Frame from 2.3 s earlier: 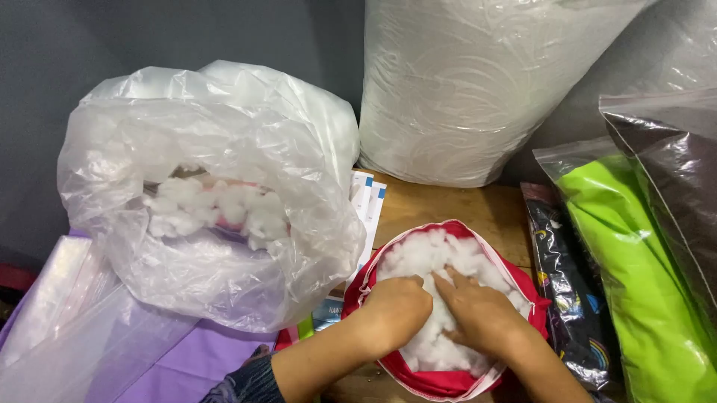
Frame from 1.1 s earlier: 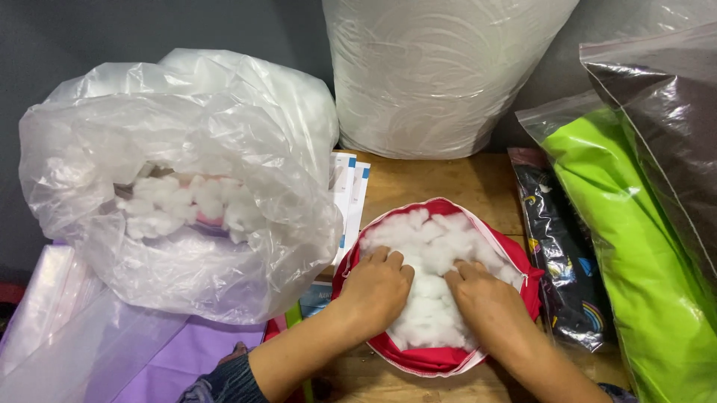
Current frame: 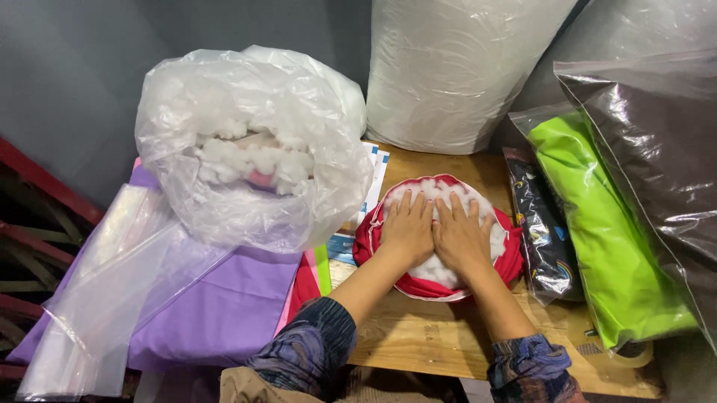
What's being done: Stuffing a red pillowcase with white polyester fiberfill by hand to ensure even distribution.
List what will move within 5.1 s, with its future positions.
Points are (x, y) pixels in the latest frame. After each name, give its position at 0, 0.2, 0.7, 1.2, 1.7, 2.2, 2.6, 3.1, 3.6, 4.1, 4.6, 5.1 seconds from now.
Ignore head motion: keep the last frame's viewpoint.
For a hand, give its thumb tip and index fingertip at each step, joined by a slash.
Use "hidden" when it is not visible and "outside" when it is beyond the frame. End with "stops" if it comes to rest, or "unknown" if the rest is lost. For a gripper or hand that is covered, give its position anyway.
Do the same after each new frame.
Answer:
clump of white polyester fiberfill: (235, 160) (235, 160) (235, 160) (235, 160) (235, 160) (235, 160) (235, 160) (235, 160) (235, 160) (235, 160) (248, 149) (217, 128)
left hand: (433, 226)/(430, 205) (433, 225)/(426, 209) (443, 220)/(444, 192) (413, 272)/(434, 214) (447, 239)/(450, 155) (431, 267)/(431, 206) (451, 250)/(444, 187) (429, 238)/(427, 204) (440, 229)/(434, 189) (286, 168)/(278, 139) (248, 169)/(249, 160) (215, 132)/(219, 131)
right hand: (437, 223)/(439, 200) (433, 224)/(438, 204) (446, 207)/(443, 183) (444, 277)/(442, 218) (465, 184)/(460, 160) (434, 230)/(444, 207) (446, 208)/(453, 184) (437, 230)/(445, 204) (448, 214)/(453, 187) (294, 204)/(290, 166) (258, 172)/(252, 145) (241, 132)/(234, 121)

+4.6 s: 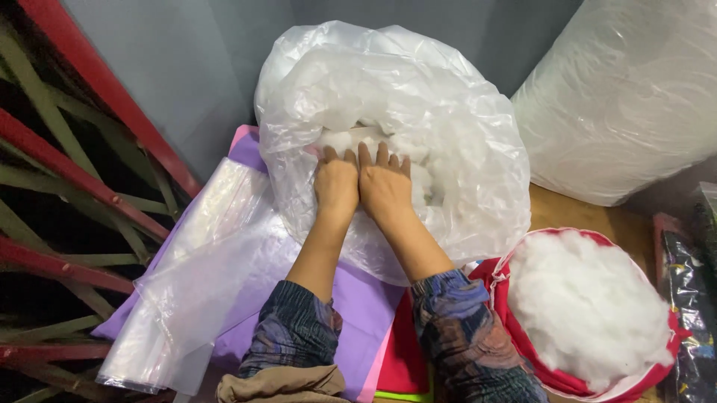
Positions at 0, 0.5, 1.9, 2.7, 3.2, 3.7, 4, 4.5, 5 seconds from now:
clump of white polyester fiberfill: (356, 146) (370, 141) (632, 275) (620, 270) (583, 252) (622, 276) (630, 283) (601, 245) (623, 262)
left hand: (349, 168)/(351, 157) (366, 146)/(369, 144) (635, 296)/(625, 266) (593, 281)/(618, 239) (582, 261)/(614, 213) (623, 293)/(627, 259) (617, 299)/(632, 264) (606, 252)/(600, 218) (643, 270)/(627, 231)
right hand: (361, 174)/(362, 143) (394, 150)/(387, 133) (697, 318)/(684, 304) (715, 317)/(708, 305) (614, 310)/(633, 301) (714, 315)/(703, 287) (693, 308)/(690, 296) (656, 306)/(663, 299) (647, 334)/(670, 297)

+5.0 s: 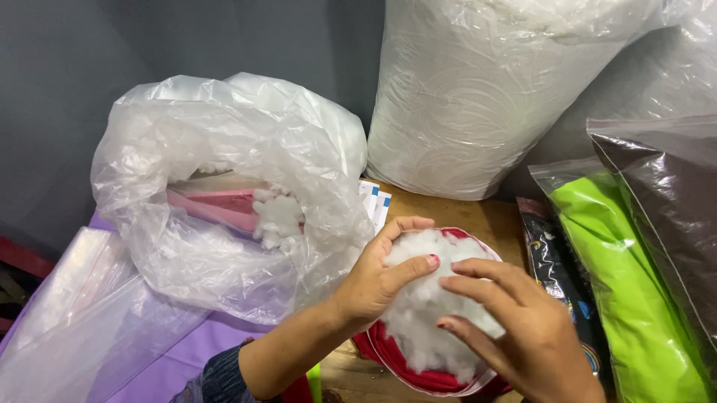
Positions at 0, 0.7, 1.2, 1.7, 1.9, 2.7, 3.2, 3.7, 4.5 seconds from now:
clump of white polyester fiberfill: (419, 257) (426, 262) (428, 280) (421, 275) (427, 277) (422, 271) (408, 255) (413, 265) (422, 266)
left hand: (435, 260)/(431, 227) (421, 259)/(426, 235) (453, 312)/(461, 256) (450, 297)/(451, 258) (455, 303)/(450, 257) (438, 262)/(428, 255) (416, 241)/(406, 225) (415, 264)/(415, 227) (430, 275)/(423, 234)
right hand: (443, 320)/(446, 282) (544, 282)/(545, 274) (471, 290)/(464, 268) (485, 275)/(481, 266) (466, 281)/(462, 270) (478, 313)/(484, 253) (498, 288)/(498, 277) (447, 299)/(441, 289) (469, 295)/(461, 281)

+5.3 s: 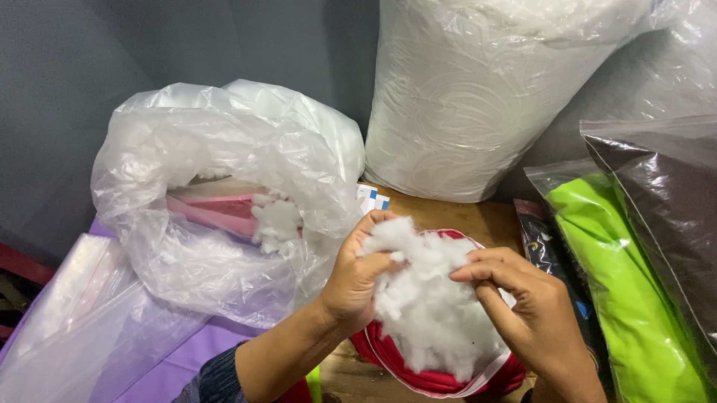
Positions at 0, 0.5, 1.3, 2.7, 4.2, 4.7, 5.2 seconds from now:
clump of white polyester fiberfill: (403, 257) (400, 264) (414, 273) (423, 274) (413, 251) (454, 285) (463, 295)
left hand: (406, 259)/(394, 223) (399, 261)/(387, 224) (416, 277)/(404, 236) (435, 268)/(426, 241) (408, 234)/(400, 236) (444, 289)/(447, 278) (440, 287)/(458, 278)
right hand: (479, 284)/(456, 280) (429, 297)/(430, 296) (431, 308)/(433, 288) (481, 332)/(471, 271) (614, 287)/(625, 278) (497, 303)/(502, 256) (556, 308)/(535, 305)

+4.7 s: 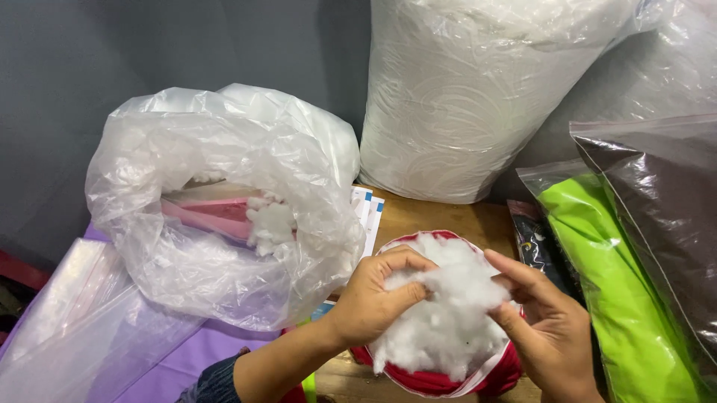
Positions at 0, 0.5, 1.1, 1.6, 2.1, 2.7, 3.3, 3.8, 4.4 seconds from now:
clump of white polyester fiberfill: (446, 284) (455, 294) (411, 268) (407, 286) (418, 284) (419, 284) (410, 278) (430, 276) (430, 280)
left hand: (436, 288)/(439, 278) (432, 286)/(450, 278) (411, 256)/(425, 250) (429, 279)/(447, 275) (438, 293)/(436, 252) (408, 308)/(432, 249) (412, 275)/(413, 238) (438, 303)/(437, 259) (444, 317)/(440, 261)
right hand: (489, 302)/(493, 256) (544, 305)/(525, 303) (478, 310)/(455, 274) (411, 325)/(413, 293) (478, 324)/(472, 278) (504, 283)/(498, 275) (433, 341)/(429, 299) (464, 296)/(464, 287) (450, 308)/(470, 301)

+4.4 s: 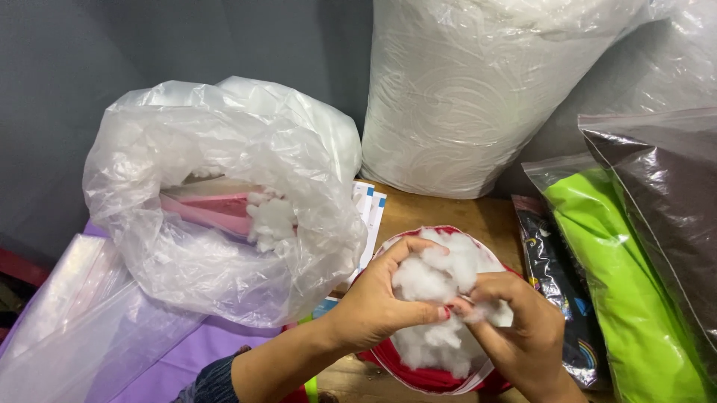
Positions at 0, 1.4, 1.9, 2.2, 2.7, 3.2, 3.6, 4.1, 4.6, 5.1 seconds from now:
clump of white polyester fiberfill: (435, 278) (400, 273) (397, 274) (379, 259) (400, 285) (399, 287) (371, 253) (421, 289) (419, 269) (412, 267)
left hand: (449, 316)/(444, 259) (439, 294)/(414, 282) (438, 290)/(406, 280) (420, 264)/(393, 261) (444, 298)/(406, 292) (448, 302)/(404, 291) (413, 258)/(381, 251) (414, 311)/(424, 290) (431, 286)/(426, 257) (427, 281)/(433, 259)
right hand: (455, 307)/(476, 299) (504, 308)/(498, 293) (498, 303)/(491, 301) (574, 290)/(591, 279) (451, 320)/(457, 290) (483, 320)/(463, 300) (568, 296)/(575, 291) (442, 328)/(427, 265) (450, 301)/(438, 256) (451, 324)/(467, 263)

